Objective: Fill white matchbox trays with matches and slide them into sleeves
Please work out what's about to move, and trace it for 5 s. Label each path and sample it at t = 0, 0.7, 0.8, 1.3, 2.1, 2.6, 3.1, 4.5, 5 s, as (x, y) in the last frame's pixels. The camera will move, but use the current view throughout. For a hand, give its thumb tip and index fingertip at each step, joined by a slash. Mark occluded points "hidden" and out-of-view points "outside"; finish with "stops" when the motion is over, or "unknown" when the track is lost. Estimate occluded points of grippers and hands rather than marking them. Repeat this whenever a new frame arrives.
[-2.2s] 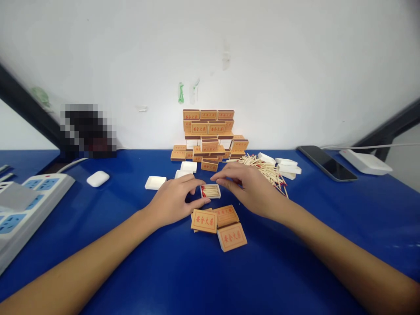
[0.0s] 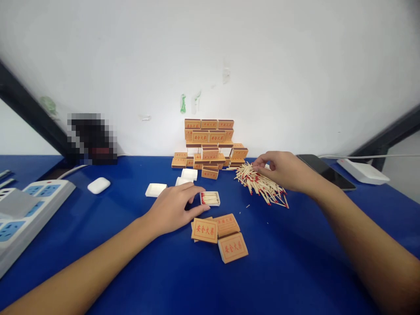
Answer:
left hand: (207, 206)/(205, 193) (207, 206)/(205, 193) (207, 206)/(205, 194) (207, 206)/(205, 194) (208, 207)/(205, 194) (206, 208)/(205, 195) (207, 207)/(205, 195) (208, 207)/(205, 195) (204, 204)/(204, 184)
right hand: (255, 167)/(256, 171) (256, 190)/(262, 193) (257, 190)/(263, 192) (261, 186)/(266, 188) (220, 192)/(221, 195) (218, 195)/(220, 199) (214, 193)/(215, 193) (218, 193)/(214, 196) (218, 201)/(213, 192)

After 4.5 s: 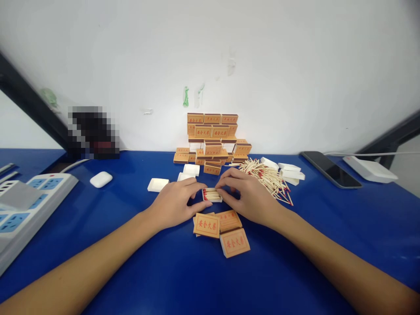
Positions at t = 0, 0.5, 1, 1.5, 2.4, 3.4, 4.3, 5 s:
white matchbox tray with matches: (213, 194) (213, 189) (220, 182) (226, 178) (227, 172) (226, 179) (228, 177) (230, 182)
orange matchbox sleeve: (181, 157) (181, 157) (181, 157) (181, 156) (172, 158) (204, 176) (207, 176) (211, 181)
left hand: (210, 202)/(207, 190) (207, 199)/(207, 179) (174, 167)/(169, 161) (178, 165)/(181, 154) (173, 164)/(171, 150) (204, 184)/(206, 168) (207, 187)/(205, 168) (211, 191)/(210, 171)
right hand: (221, 189)/(217, 192) (221, 196)/(216, 187) (228, 188)/(225, 181) (234, 183)/(231, 176) (234, 178)/(233, 170) (233, 189)/(230, 176) (232, 182)/(228, 169) (230, 179)/(228, 180)

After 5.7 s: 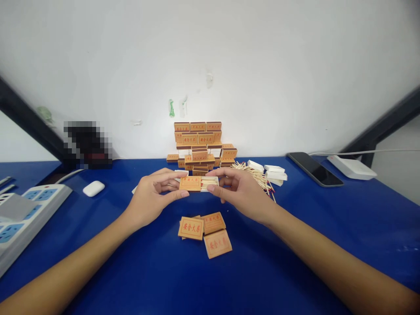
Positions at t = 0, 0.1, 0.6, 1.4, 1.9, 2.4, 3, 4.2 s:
white matchbox tray with matches: (209, 184) (209, 183) (207, 182) (202, 178) hidden hidden hidden hidden
orange matchbox sleeve: (190, 184) (190, 183) (189, 181) (190, 179) (194, 183) (193, 184) (212, 208) (211, 220)
left hand: (190, 193)/(190, 174) (189, 193)/(189, 174) (189, 189)/(185, 172) (192, 191)/(183, 171) (195, 195)/(186, 173) (195, 195)/(186, 174) (202, 246)/(204, 201) (190, 235)/(189, 224)
right hand: (207, 187)/(206, 178) (206, 187)/(206, 177) (206, 186)/(204, 174) (205, 185)/(210, 156) (195, 206)/(203, 166) (194, 207)/(196, 166) (223, 218)/(215, 205) (229, 261)/(225, 247)

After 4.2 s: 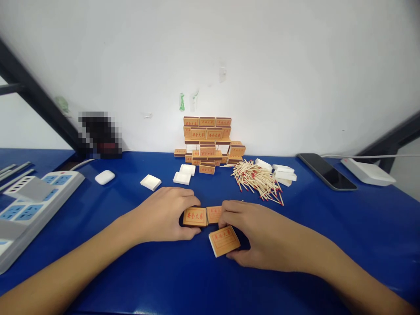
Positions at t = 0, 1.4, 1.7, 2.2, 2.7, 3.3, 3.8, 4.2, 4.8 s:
orange matchbox with red lettering: (224, 241) (221, 211) (220, 210) (221, 210) (222, 208) (217, 196) (216, 200) stops
left hand: (196, 227)/(195, 216) (198, 221)/(205, 201) (200, 222)/(206, 198) (204, 223)/(210, 197) (206, 226)/(213, 199) (180, 169)/(177, 166) (181, 177)/(180, 173) (185, 186)/(184, 173) (184, 186)/(180, 178)
right hand: (233, 254)/(230, 240) (222, 224)/(214, 208) (221, 224)/(213, 206) (221, 224)/(213, 207) (220, 224)/(215, 203) (217, 190)/(215, 187) (226, 187)/(216, 190) (238, 181)/(230, 182) (251, 176)/(256, 182)

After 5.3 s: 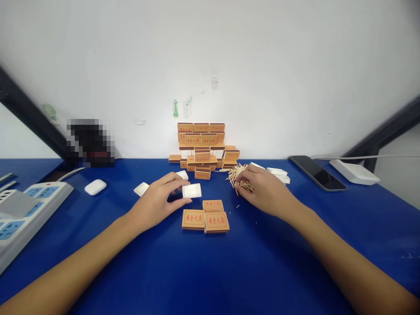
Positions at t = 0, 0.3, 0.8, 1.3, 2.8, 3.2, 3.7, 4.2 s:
red-tipped wooden match: hidden hidden hidden hidden (223, 187) (197, 190) (194, 191) hidden
right hand: (238, 184)/(236, 184) (239, 187)/(240, 187) (243, 185)/(250, 191) (253, 181)/(257, 186) (230, 186)/(233, 189) (210, 182)/(205, 185) (205, 184)/(200, 186) (197, 187)/(191, 189)

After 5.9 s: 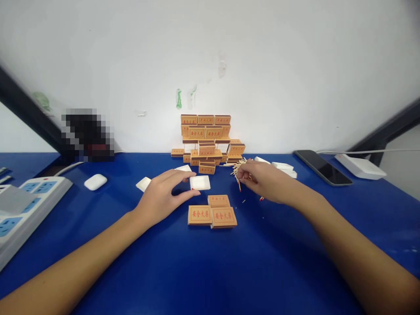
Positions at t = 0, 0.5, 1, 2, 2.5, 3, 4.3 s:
red-tipped wooden match: (239, 183) (235, 183) (226, 186) (222, 187) (205, 187) (203, 194) hidden
right hand: (245, 179)/(240, 182) (239, 177)/(237, 182) (237, 180)/(238, 183) (229, 184)/(231, 189) (214, 182)/(215, 186) (206, 188)/(210, 189) (217, 191)/(202, 188)

